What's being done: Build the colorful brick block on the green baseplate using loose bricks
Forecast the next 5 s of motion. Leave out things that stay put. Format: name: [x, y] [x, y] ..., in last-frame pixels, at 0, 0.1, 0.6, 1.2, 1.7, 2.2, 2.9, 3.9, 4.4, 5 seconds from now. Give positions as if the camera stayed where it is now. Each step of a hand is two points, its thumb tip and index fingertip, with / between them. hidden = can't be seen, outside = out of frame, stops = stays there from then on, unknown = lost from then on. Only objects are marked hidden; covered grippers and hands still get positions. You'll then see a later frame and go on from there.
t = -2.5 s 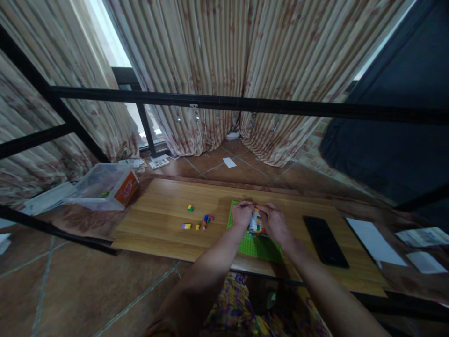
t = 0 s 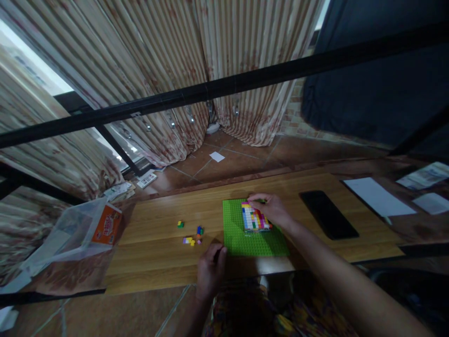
magenta brick: hidden hidden hidden hidden hidden [244, 248] [264, 205] [250, 202] stops
left hand: [225, 250]/[227, 252] [225, 250]/[227, 252] [226, 250]/[227, 252] [226, 251]/[228, 252] [225, 249]/[227, 252] [241, 248]/[249, 255] [234, 249]/[237, 248] stops
right hand: [250, 202]/[248, 201] [250, 203]/[248, 202] [249, 203]/[248, 202] [247, 202]/[247, 205] [252, 199]/[248, 201] [244, 254]/[239, 251] [266, 207]/[260, 207] [253, 202]/[246, 200] [253, 200]/[248, 199] [249, 202]/[249, 206]

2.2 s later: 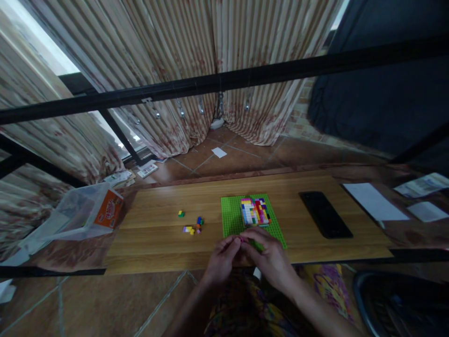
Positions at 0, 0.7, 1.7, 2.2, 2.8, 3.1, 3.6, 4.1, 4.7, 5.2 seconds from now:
magenta brick: [243, 239] [264, 200] [250, 197] [251, 197] [250, 199] [250, 199] hidden hidden hidden hidden
blue brick: [199, 220] [199, 220] [199, 220] [199, 220] [199, 220] [199, 220] [199, 220] [199, 223] [208, 221] [230, 219]
left hand: [240, 237]/[246, 245] [232, 239]/[235, 239] [230, 239]/[234, 241] [230, 240]/[235, 241] [230, 240]/[235, 241] [230, 239]/[235, 241] [192, 239]/[190, 230] [187, 239]/[190, 223] [190, 236]/[192, 226] [190, 234]/[190, 226]
right hand: [243, 244]/[237, 241] [266, 202]/[260, 202] [253, 197]/[246, 195] [253, 195]/[249, 194] [250, 197]/[249, 201] [250, 197]/[249, 200] [239, 204]/[236, 202] [205, 221]/[195, 224] [209, 223]/[207, 224] [231, 224]/[231, 218]

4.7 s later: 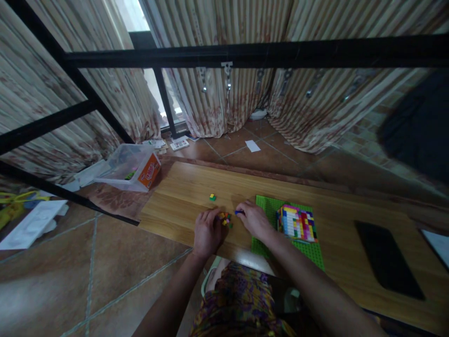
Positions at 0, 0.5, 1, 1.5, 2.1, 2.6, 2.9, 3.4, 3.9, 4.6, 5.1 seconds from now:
blue brick: [239, 213] [277, 221] [319, 211] [307, 207] [305, 207] [302, 208] [310, 212] [310, 212] [310, 212] hidden hidden
yellow brick: [220, 213] [220, 213] [220, 213] [220, 213] [220, 213] [220, 213] [226, 213] [256, 231] [267, 237] [303, 214] [297, 213]
pale pink brick: hidden hidden hidden hidden hidden hidden [223, 215] [253, 232] [263, 238] [214, 218] [218, 219]
lilac brick: hidden hidden hidden hidden hidden hidden [221, 217] [251, 233] hidden hidden hidden
left hand: [218, 220]/[222, 212] [219, 218]/[221, 211] [219, 217]/[220, 211] [219, 217]/[219, 211] [220, 217]/[220, 211] [219, 217]/[220, 211] [224, 220]/[223, 212] [255, 238]/[253, 223] [266, 238]/[263, 244] [216, 221]/[214, 222] [219, 222]/[217, 221]
right hand: [239, 214]/[236, 215] [275, 227]/[274, 220] [320, 210]/[311, 210] [306, 206]/[299, 207] [305, 208]/[299, 208] [304, 209]/[299, 209] [313, 210]/[306, 208] [261, 230]/[256, 231] [273, 237]/[265, 237] [308, 215]/[300, 219] [302, 212]/[295, 215]

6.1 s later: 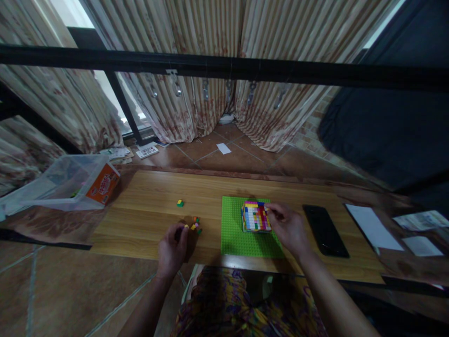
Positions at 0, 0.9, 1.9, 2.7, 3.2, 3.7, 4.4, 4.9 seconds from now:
yellow brick: [267, 210] hidden [259, 206] [258, 207] [258, 208] [258, 207] [259, 205] hidden
right hand: [270, 212]/[264, 209] [263, 214]/[254, 206] [265, 206]/[257, 210] [263, 206]/[258, 210] [262, 208]/[259, 211] [261, 207]/[259, 210] [260, 206]/[260, 205] [260, 203]/[260, 200]

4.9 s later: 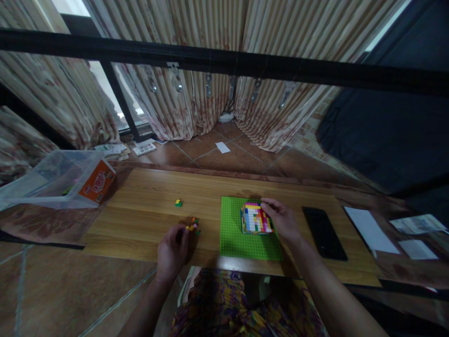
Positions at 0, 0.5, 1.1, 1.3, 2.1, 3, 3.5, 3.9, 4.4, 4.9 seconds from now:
small purple brick: hidden hidden hidden [185, 231] [212, 255] [263, 207] [262, 208] hidden hidden hidden
lilac brick: hidden hidden hidden [182, 233] [209, 254] [184, 228] stops
left hand: [187, 231]/[186, 229] [188, 232]/[187, 229] [186, 234]/[187, 231] [186, 235]/[188, 233] [214, 260]/[214, 257] [187, 231]/[185, 227] stops
right hand: [261, 204]/[260, 201] [257, 204]/[256, 204] [237, 219]/[232, 217] [201, 237]/[198, 232] [215, 256]/[213, 264] [267, 208]/[260, 209] [265, 207]/[260, 205] [266, 204]/[265, 201] [260, 203]/[259, 204] [265, 203]/[264, 201]

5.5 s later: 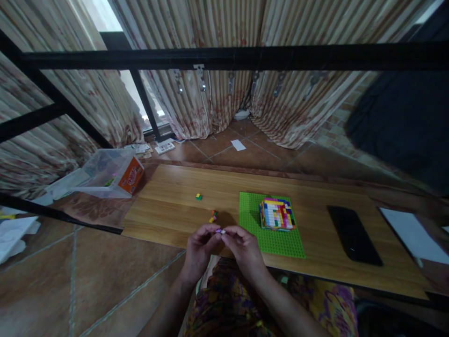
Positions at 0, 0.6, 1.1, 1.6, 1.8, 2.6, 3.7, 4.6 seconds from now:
pale pink brick: [222, 231] [245, 245] [293, 218] [288, 204] [287, 203] hidden hidden hidden
lilac brick: [218, 231] [240, 244] [212, 224] [207, 220] stops
left hand: [222, 235]/[220, 231] [245, 251]/[242, 247] [216, 226]/[213, 221] [209, 222]/[207, 219] [209, 222]/[207, 219] [210, 223]/[208, 219] [208, 224]/[210, 218] [206, 225]/[207, 221]
right hand: [223, 235]/[223, 234] [246, 247]/[243, 251] [294, 220]/[289, 219] [291, 203]/[284, 205] [290, 203]/[283, 205] [291, 196]/[285, 200] [234, 222]/[229, 221] [220, 223]/[217, 223]

